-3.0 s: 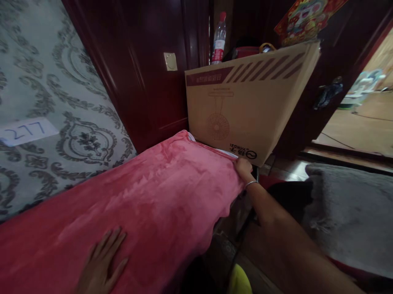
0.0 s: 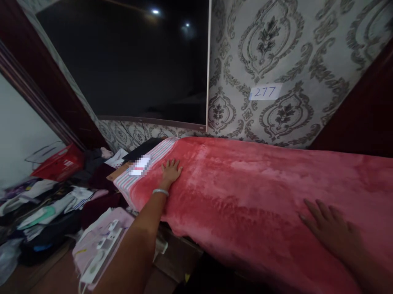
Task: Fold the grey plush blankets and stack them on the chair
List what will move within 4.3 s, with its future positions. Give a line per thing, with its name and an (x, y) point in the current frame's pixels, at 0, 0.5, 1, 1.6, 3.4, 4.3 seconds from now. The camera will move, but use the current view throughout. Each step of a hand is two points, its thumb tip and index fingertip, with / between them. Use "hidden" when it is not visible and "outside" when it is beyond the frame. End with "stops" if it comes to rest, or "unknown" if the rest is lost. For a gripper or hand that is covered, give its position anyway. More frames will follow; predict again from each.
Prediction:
pink plush blanket: (276, 200) (271, 205) (254, 198) (240, 193) (250, 191) (266, 204)

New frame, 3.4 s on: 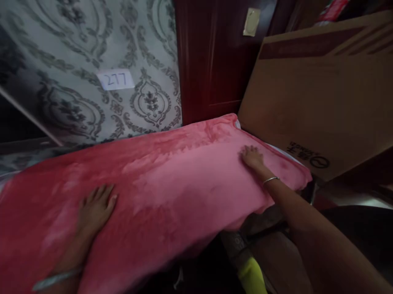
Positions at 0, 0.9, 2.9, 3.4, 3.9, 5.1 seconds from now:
pink plush blanket: (147, 196) (162, 199) (137, 194) (167, 206) (156, 198) (154, 199)
left hand: (111, 197)/(112, 185) (29, 228)/(29, 218) unknown
right hand: (240, 151)/(242, 148) (125, 205)/(126, 192) (266, 173)/(268, 167) (180, 184)/(177, 170) (145, 202)/(143, 190) (146, 200)/(143, 191)

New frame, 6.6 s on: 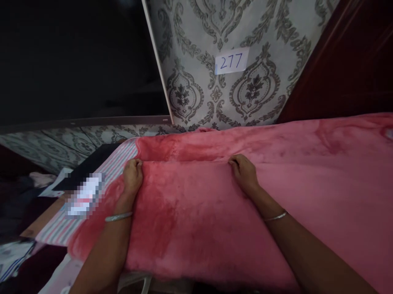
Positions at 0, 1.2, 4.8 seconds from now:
left hand: (139, 163)/(142, 165) (145, 166)/(143, 173) (116, 179)/(117, 176)
right hand: (231, 161)/(228, 164) (224, 174)/(227, 176) (321, 169)/(306, 167)

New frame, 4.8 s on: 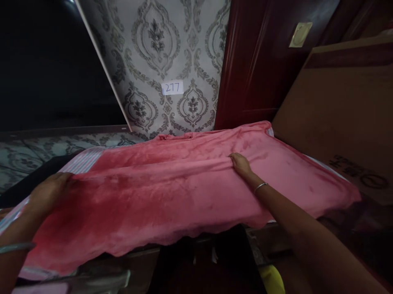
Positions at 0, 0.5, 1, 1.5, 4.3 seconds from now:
pink plush blanket: (187, 184) (183, 187) (186, 188) (188, 189) (191, 176)
right hand: (232, 157)/(227, 158) (232, 167)/(232, 160) (243, 164)/(237, 162) (257, 154)/(251, 154) unknown

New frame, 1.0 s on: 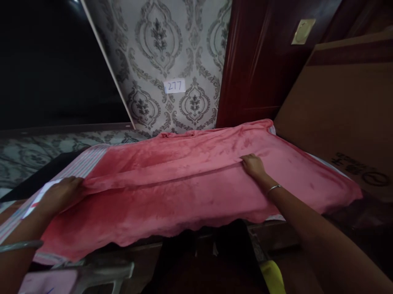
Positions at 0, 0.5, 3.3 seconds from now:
pink plush blanket: (187, 184) (189, 184) (192, 173)
left hand: (84, 189)/(82, 189) (54, 176)/(58, 180) (91, 186)/(91, 187)
right hand: (243, 161)/(238, 160) (257, 151)/(251, 151) unknown

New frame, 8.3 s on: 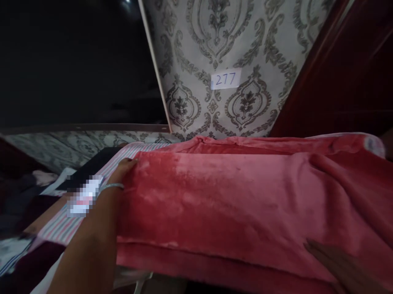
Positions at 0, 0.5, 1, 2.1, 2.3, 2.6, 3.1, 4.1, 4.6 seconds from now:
pink plush blanket: (252, 204) (248, 202) (256, 209) (241, 188) (228, 182) (240, 188) (239, 186) (238, 189) (255, 189)
left hand: (139, 161)/(136, 165) (119, 198)/(116, 203) (110, 203)/(106, 207) (203, 183)/(199, 170) unknown

